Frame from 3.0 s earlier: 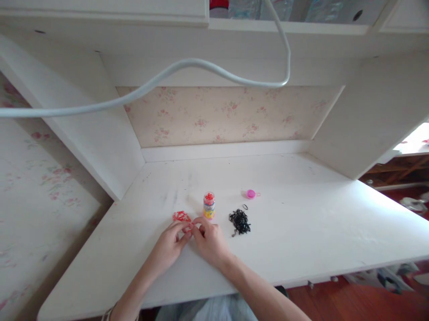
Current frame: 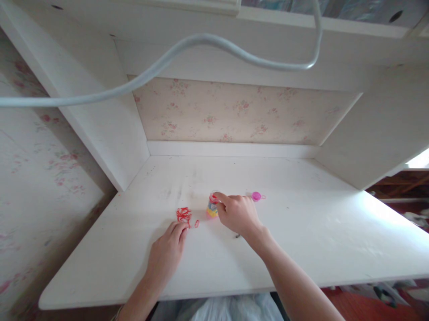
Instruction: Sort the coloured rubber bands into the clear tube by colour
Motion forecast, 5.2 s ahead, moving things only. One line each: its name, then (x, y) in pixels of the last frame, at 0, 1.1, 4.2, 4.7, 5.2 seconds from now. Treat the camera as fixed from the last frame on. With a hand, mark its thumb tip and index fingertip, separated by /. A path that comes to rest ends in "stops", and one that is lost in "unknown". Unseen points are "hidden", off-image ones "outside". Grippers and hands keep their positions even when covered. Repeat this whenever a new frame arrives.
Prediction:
red rubber band: (188, 226) (220, 193) hidden hidden hidden
left hand: (184, 230)/(188, 227) (219, 192)/(219, 192) (178, 236)/(181, 234) (178, 234)/(182, 224) (178, 233)/(182, 226)
right hand: (223, 204)/(215, 197) (237, 241)/(224, 241) unknown

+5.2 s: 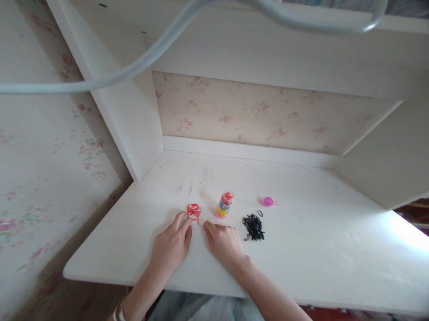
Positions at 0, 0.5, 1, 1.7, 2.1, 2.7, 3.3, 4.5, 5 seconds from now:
red rubber band: (204, 223) (233, 192) (228, 194) hidden hidden hidden hidden hidden hidden
red rubber band: hidden hidden hidden (185, 215) (185, 216) (192, 218) (226, 190) hidden hidden
red rubber band: hidden (198, 220) (198, 220) (198, 220) (198, 220) (205, 218) (212, 217) (233, 192) (227, 191)
left hand: (189, 227)/(193, 221) (190, 229)/(196, 219) (189, 228)/(191, 219) (189, 226)/(191, 222) (189, 225)/(189, 223) (189, 223)/(190, 221) (224, 193)/(224, 192) (189, 222)/(192, 218) (188, 223)/(190, 223)
right hand: (208, 228)/(207, 231) (235, 200)/(230, 199) (230, 196)/(228, 197) (231, 212)/(224, 210) (201, 230)/(204, 227) (211, 221)/(210, 225) (214, 220)/(214, 227) (240, 197)/(235, 198) (234, 195)/(230, 196)

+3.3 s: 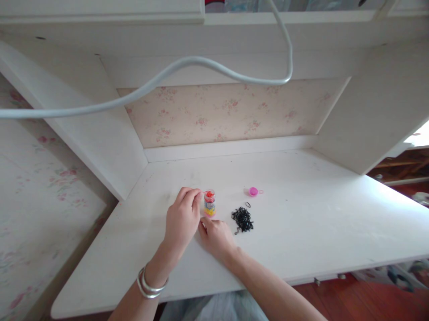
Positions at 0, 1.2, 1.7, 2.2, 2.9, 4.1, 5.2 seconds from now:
red rubber band: (200, 220) (212, 192) (207, 192) hidden hidden hidden hidden
red rubber band: hidden (181, 223) (181, 228) (180, 225) (188, 214) hidden hidden
left hand: (200, 195)/(202, 194) (178, 230)/(181, 226) (177, 231)/(179, 231) (174, 230)/(177, 230) (185, 216)/(188, 213) (197, 192)/(198, 191) (171, 232)/(173, 232)
right hand: (202, 223)/(203, 229) (217, 196)/(215, 197) (212, 194)/(210, 196) (217, 202)/(209, 196) (215, 201)/(208, 194) (230, 208)/(221, 204) (190, 228)/(188, 228)

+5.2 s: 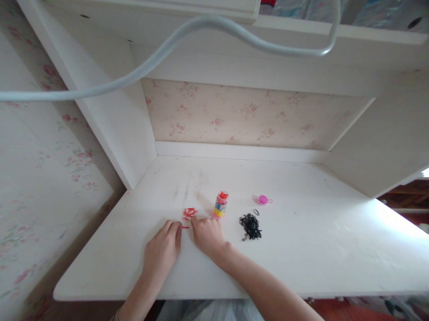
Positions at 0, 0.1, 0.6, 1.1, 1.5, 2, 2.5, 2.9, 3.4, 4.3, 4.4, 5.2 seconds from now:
red rubber band: (190, 219) (190, 219) (192, 222) (225, 192) (226, 197) hidden hidden hidden (243, 205) stops
red rubber band: (185, 227) (185, 228) (185, 225) (185, 225) (185, 225) (185, 225) (185, 225) (185, 225) (190, 219) (228, 193) hidden hidden
left hand: (180, 229)/(181, 229) (179, 229)/(181, 229) (180, 229)/(181, 229) (179, 229)/(179, 229) (179, 229)/(179, 229) (179, 228)/(179, 230) (180, 228)/(180, 229) (180, 228)/(180, 228) (190, 219)/(189, 217) (228, 193)/(227, 195) (228, 193)/(227, 195) (184, 220)/(184, 218)
right hand: (199, 227)/(196, 226) (199, 227)/(196, 225) (197, 228)/(195, 230) (229, 192)/(224, 193) (230, 198)/(223, 201) (235, 202)/(223, 199) (234, 202)/(222, 201) (236, 200)/(223, 196) (260, 201)/(248, 196) (265, 212)/(255, 209) (262, 210)/(253, 206) (250, 207)/(245, 206)

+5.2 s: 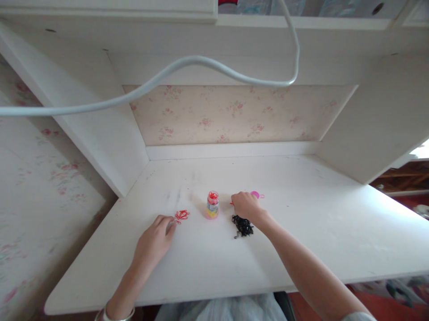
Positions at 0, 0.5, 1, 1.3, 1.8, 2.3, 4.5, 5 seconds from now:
red rubber band: (231, 203) (216, 189) (211, 193) (211, 193) hidden hidden hidden hidden
left hand: (173, 223)/(174, 221) (175, 222)/(178, 224) (174, 222)/(177, 225) (174, 223)/(177, 225) (173, 222)/(176, 223) (181, 216)/(183, 217) (179, 220)/(179, 218) (175, 222)/(177, 222)
right hand: (240, 205)/(236, 204) (222, 188)/(220, 191) (215, 191)/(215, 195) (218, 191)/(218, 197) (220, 190)/(215, 195) (230, 211)/(226, 214) unknown

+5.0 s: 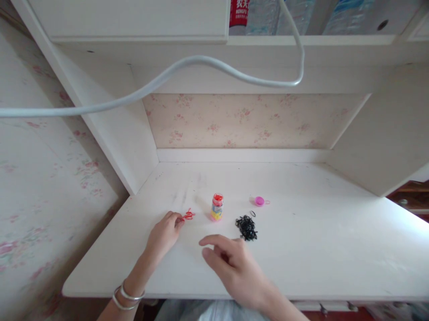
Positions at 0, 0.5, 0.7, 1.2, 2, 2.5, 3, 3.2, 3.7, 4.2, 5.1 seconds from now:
red rubber band: hidden (188, 218) (188, 218) (193, 222) (219, 196) (217, 197) hidden hidden hidden hidden hidden
red rubber band: (186, 218) (182, 219) (182, 220) (182, 221) (182, 221) (182, 221) (182, 221) (183, 221) (182, 221) (199, 206) hidden
left hand: (181, 221)/(183, 221) (179, 218)/(181, 220) (178, 217)/(180, 220) (177, 216)/(179, 215) (177, 216)/(181, 216) (177, 217)/(180, 215) (177, 219)/(181, 217) (177, 219)/(181, 217) (178, 216)/(181, 216) (200, 205)/(201, 206) (202, 199)/(214, 194)

